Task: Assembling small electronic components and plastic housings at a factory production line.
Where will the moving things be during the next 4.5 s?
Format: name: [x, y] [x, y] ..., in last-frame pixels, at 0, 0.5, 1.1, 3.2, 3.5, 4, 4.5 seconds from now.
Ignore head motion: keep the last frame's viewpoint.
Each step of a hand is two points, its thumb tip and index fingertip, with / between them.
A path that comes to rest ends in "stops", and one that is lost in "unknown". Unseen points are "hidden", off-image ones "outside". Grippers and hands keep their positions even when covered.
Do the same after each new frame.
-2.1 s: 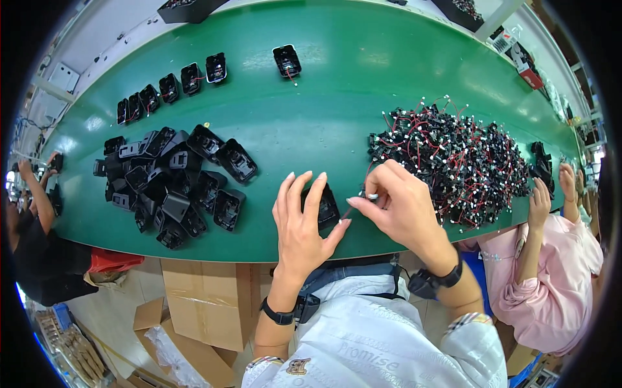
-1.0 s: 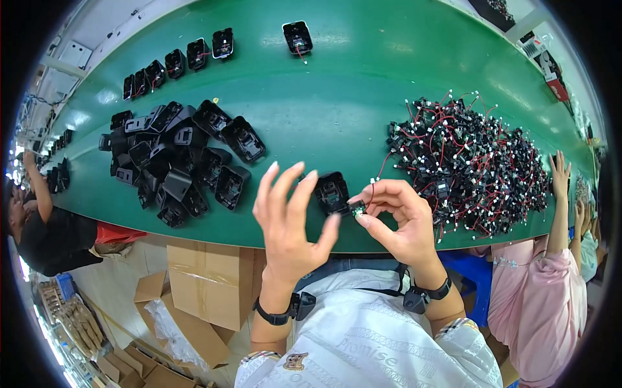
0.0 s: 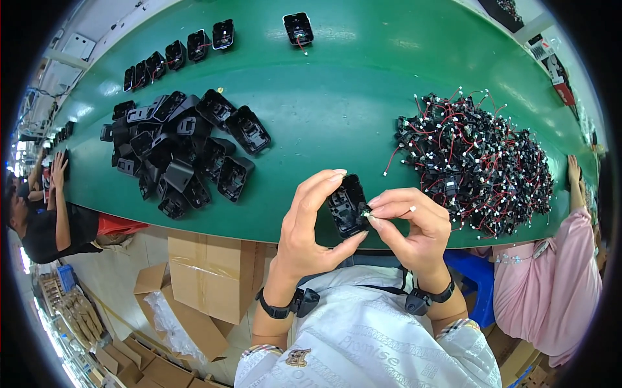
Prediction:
black plastic housing: [348, 206] [355, 221] [363, 231] [366, 205] [327, 197] [342, 193] [339, 190]
small black component with red wire: [364, 210] [357, 233] hidden hidden hidden hidden hidden
left hand: [357, 228]/[335, 173] [367, 260]/[342, 181] [372, 255]/[370, 199] [357, 217]/[364, 173] [336, 209]/[333, 166] [351, 208]/[347, 167] [347, 201]/[345, 166]
right hand: [373, 218]/[378, 214] [367, 241]/[375, 241] [374, 253]/[371, 248] [375, 215]/[368, 182] [347, 226]/[337, 174] [362, 218]/[349, 169] [361, 215]/[348, 165]

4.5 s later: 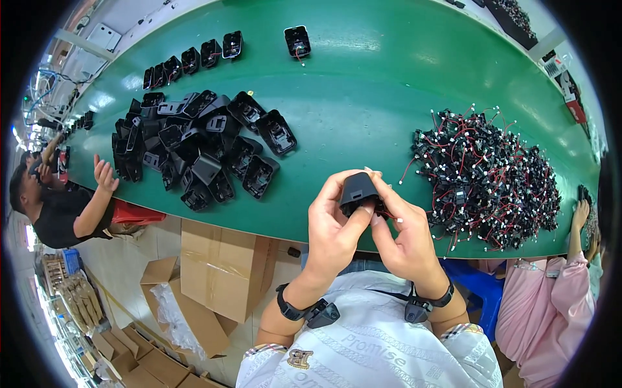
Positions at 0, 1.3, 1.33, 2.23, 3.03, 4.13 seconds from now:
black plastic housing: [360, 194] [383, 191] [377, 183] [350, 47] stops
black plastic housing: [259, 176] [259, 176] [259, 176] [259, 176] [247, 169] [287, 185]
small black component with red wire: hidden [370, 202] [370, 202] [379, 203] [371, 178] [367, 186]
left hand: [366, 205]/[366, 173] [392, 226]/[373, 163] [388, 216]/[363, 155] [379, 212]/[382, 189] [275, 167]/[254, 151] [316, 190]/[292, 189]
right hand: [378, 220]/[369, 172] [394, 209]/[377, 183] [391, 202]/[377, 176] [368, 65]/[382, 59] [375, 174]/[375, 169] [369, 184]/[371, 183]

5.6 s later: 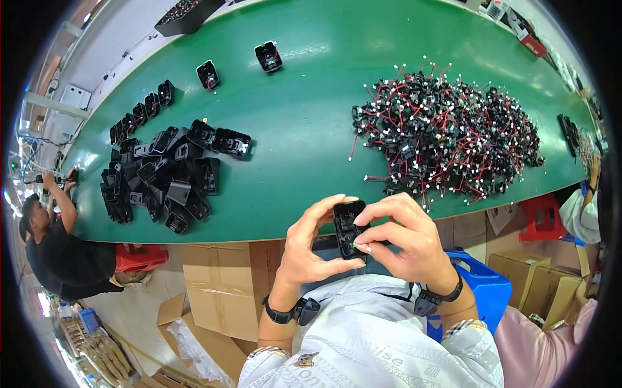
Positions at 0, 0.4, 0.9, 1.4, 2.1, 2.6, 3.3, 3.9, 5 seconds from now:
black plastic housing: [350, 229] [346, 228] [341, 227] [342, 230] [297, 224] [294, 199] [333, 183] [306, 186] [277, 204]
left hand: [361, 263]/[342, 195] [363, 257]/[336, 196] [361, 257]/[323, 194] [359, 258]/[324, 195] [330, 260]/[295, 198] [331, 228]/[291, 177] [326, 209]/[314, 163] [308, 196]/[290, 165] [284, 208]/[273, 179]
right hand: [366, 244]/[364, 240] [364, 235]/[373, 231] [373, 234]/[374, 224] [360, 244]/[363, 234] [322, 240]/[325, 234] [316, 242]/[305, 219] [333, 206]/[333, 184] [312, 218]/[296, 197] [297, 217]/[292, 176]

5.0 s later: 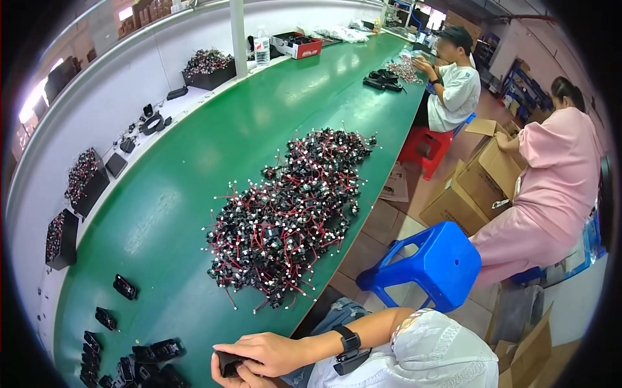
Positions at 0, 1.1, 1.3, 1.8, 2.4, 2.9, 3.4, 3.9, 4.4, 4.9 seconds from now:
black plastic housing: [229, 363] [229, 369] [227, 365] [233, 359] [219, 346] [218, 355] [138, 295] [127, 274] [119, 300] [119, 300]
black plastic housing: [166, 349] [166, 349] [166, 349] [166, 349] [166, 349] [166, 349] [166, 349] [166, 349] [175, 348] [230, 346]
left hand: [235, 363]/[211, 352] [236, 369]/[212, 358] [234, 366]/[212, 356] [244, 362]/[213, 348] [250, 356]/[212, 341] [255, 353]/[216, 334] [213, 351]/[192, 344] [219, 346]/[205, 339] [208, 349]/[190, 342] [252, 339]/[211, 325]
right hand: [246, 363]/[217, 344] [245, 368]/[218, 348] [242, 365]/[217, 346] [241, 354]/[216, 342] [243, 334]/[230, 327] [263, 321]/[233, 342] [146, 287]/[155, 293] [132, 271]/[144, 276] [251, 271]/[239, 268] [267, 303]/[270, 295]

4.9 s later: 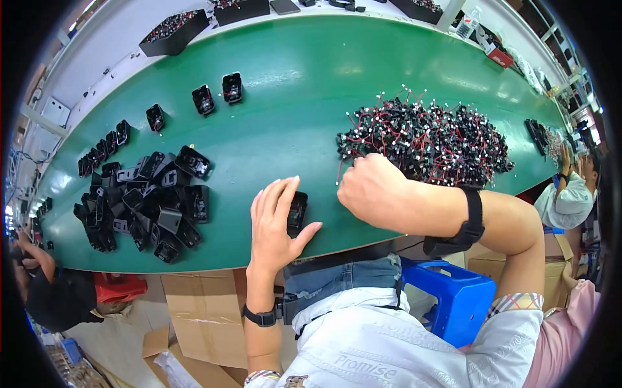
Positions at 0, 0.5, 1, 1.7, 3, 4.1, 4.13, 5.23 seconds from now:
black plastic housing: [295, 212] [290, 206] [285, 215] [285, 215] [285, 215] [322, 238] [323, 238] [335, 240]
small black component with red wire: hidden [332, 203] [322, 214] [290, 214] [338, 225] [324, 251] [325, 252] hidden
left hand: [315, 223]/[295, 179] [304, 221]/[288, 177] [310, 229]/[311, 202] [290, 219]/[285, 208] [336, 239]/[332, 211] [330, 259]/[312, 201] [331, 258]/[314, 201] [347, 248]/[329, 221]
right hand: [361, 203]/[369, 199] [335, 191]/[344, 189] [330, 208]/[334, 197] [342, 196]/[338, 188] [345, 226]/[347, 218] [335, 254]/[332, 248] [336, 254]/[333, 247] [335, 244]/[318, 232]

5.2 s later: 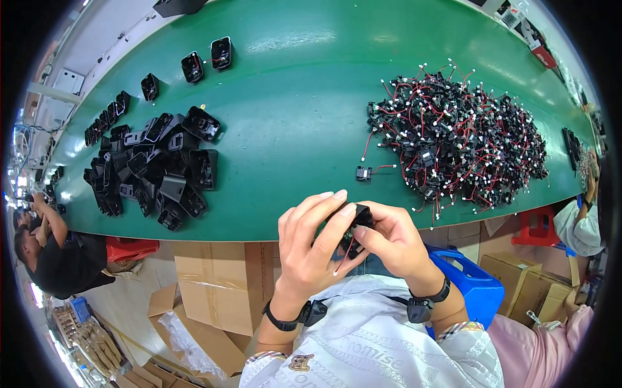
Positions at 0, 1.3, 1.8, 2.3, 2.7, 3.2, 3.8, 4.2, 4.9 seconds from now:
black plastic housing: [354, 229] [300, 84] [295, 43] [295, 39] [273, 43] stops
black plastic housing: [203, 169] [203, 169] [203, 169] [203, 169] [206, 162] [306, 165] [310, 173] [313, 180] [320, 191]
small black component with red wire: [363, 174] [363, 174] [363, 174] [363, 174] [364, 178] [343, 200] [362, 190] [353, 185] [346, 175]
left hand: [366, 237]/[350, 208] [320, 215]/[297, 178] [322, 215]/[309, 187] [275, 204]/[269, 188] [248, 182]/[221, 158] [313, 195]/[283, 149] [322, 201]/[304, 155] [325, 201]/[308, 161] [328, 214]/[311, 162]
right hand: [354, 232]/[336, 215] [313, 85]/[296, 83] [301, 42]/[312, 46] [304, 41]/[320, 37] [372, 194]/[373, 180] [342, 209]/[361, 190] [364, 199]/[366, 187] [361, 198]/[358, 188] [354, 184]/[350, 177]

